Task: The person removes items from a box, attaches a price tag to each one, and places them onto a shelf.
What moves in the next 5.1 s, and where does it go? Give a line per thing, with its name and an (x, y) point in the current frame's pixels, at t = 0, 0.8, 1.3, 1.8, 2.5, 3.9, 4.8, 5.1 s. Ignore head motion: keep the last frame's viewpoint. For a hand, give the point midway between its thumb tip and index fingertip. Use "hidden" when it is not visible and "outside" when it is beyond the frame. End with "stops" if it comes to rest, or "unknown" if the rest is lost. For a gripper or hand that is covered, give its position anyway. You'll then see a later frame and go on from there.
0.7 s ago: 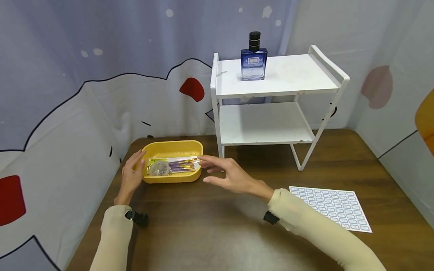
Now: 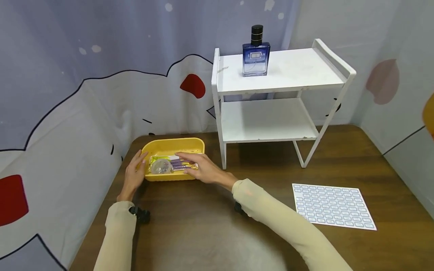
clear round container of pins: (161, 167) (161, 167) (161, 167) (162, 167) (161, 167) (161, 164) (166, 159) (173, 169)
right hand: (179, 162) (170, 159) (165, 164) (163, 165) (160, 167) (159, 165) (165, 159) (172, 169)

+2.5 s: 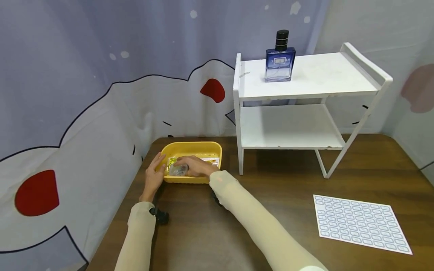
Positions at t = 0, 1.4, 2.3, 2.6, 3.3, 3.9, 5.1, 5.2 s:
clear round container of pins: (178, 169) (179, 167) (184, 162) (191, 172) (231, 191) (251, 199) (256, 202) (256, 202)
right hand: (178, 169) (177, 167) (183, 162) (190, 172) (228, 192) (248, 199) (254, 201) (256, 199)

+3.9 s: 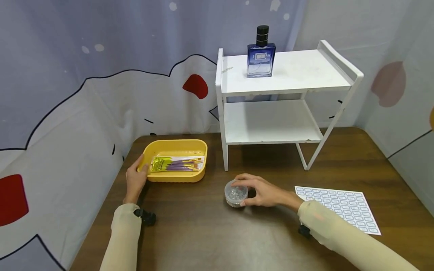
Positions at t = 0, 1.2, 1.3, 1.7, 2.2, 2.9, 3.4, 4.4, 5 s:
sheet of price labels: (336, 209) (336, 209) (336, 209) (336, 209) (336, 209) (336, 209) (336, 209) (334, 207) (310, 189)
left hand: (144, 159) (144, 159) (144, 159) (144, 158) (138, 153) (230, 183) (298, 231) (302, 208) (281, 175)
right hand: (233, 194) (239, 196) (241, 194) (251, 185) (272, 180) (306, 189) (308, 196) (312, 188) (302, 169)

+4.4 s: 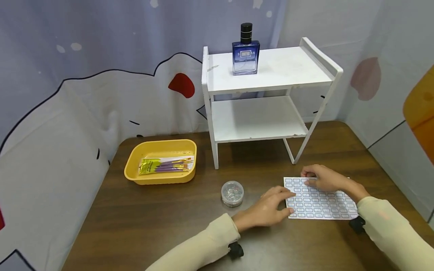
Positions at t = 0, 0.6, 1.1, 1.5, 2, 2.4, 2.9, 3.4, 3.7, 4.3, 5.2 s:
sheet of price labels: (321, 198) (298, 183) (282, 181) (281, 184) (280, 185) (279, 186) (280, 186) (283, 186) (283, 185) (282, 178) (307, 197)
small white price sticker: hidden hidden hidden hidden hidden hidden hidden (272, 163) (275, 163) (289, 154) (311, 145)
left hand: (291, 201) (271, 170) (266, 166) (270, 167) (271, 167) (270, 166) (269, 166) (266, 164) (265, 163) (268, 161) (278, 184)
right hand: (300, 181) (289, 163) (277, 160) (272, 163) (272, 162) (273, 162) (272, 161) (273, 160) (276, 159) (291, 153) (312, 145)

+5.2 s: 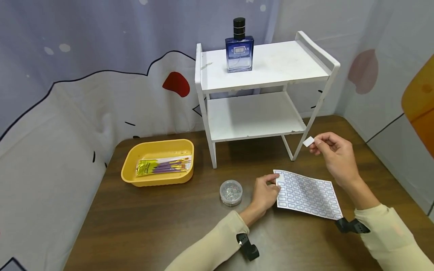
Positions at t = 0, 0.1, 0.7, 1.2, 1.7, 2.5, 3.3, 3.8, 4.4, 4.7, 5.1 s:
clear round container of pins: (231, 193) (231, 193) (231, 193) (231, 193) (232, 193) (232, 193) (239, 177) (243, 171) stops
small white price sticker: (309, 142) (308, 142) (304, 144) (301, 146) (286, 155) (269, 168) (255, 172) (255, 172) (250, 175) stops
left hand: (277, 182) (279, 184) (279, 192) (248, 188) (231, 196) (234, 194) (240, 174) (242, 168) stops
right hand: (310, 141) (308, 142) (304, 144) (301, 146) (287, 154) (269, 166) (257, 171) (254, 171) (249, 175) stops

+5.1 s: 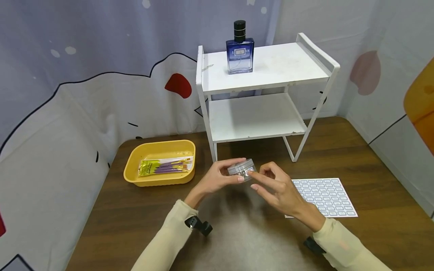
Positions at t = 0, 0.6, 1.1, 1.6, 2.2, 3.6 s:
clear round container of pins: (242, 170) (240, 170) (240, 170) (239, 167) (242, 166) (295, 68)
small white price sticker: (249, 174) (247, 173) (246, 173) (245, 171) (247, 172) (304, 78)
left hand: (243, 169) (241, 168) (240, 168) (240, 165) (242, 165) (297, 71)
right hand: (248, 179) (249, 177) (249, 177) (248, 175) (291, 142) (309, 119)

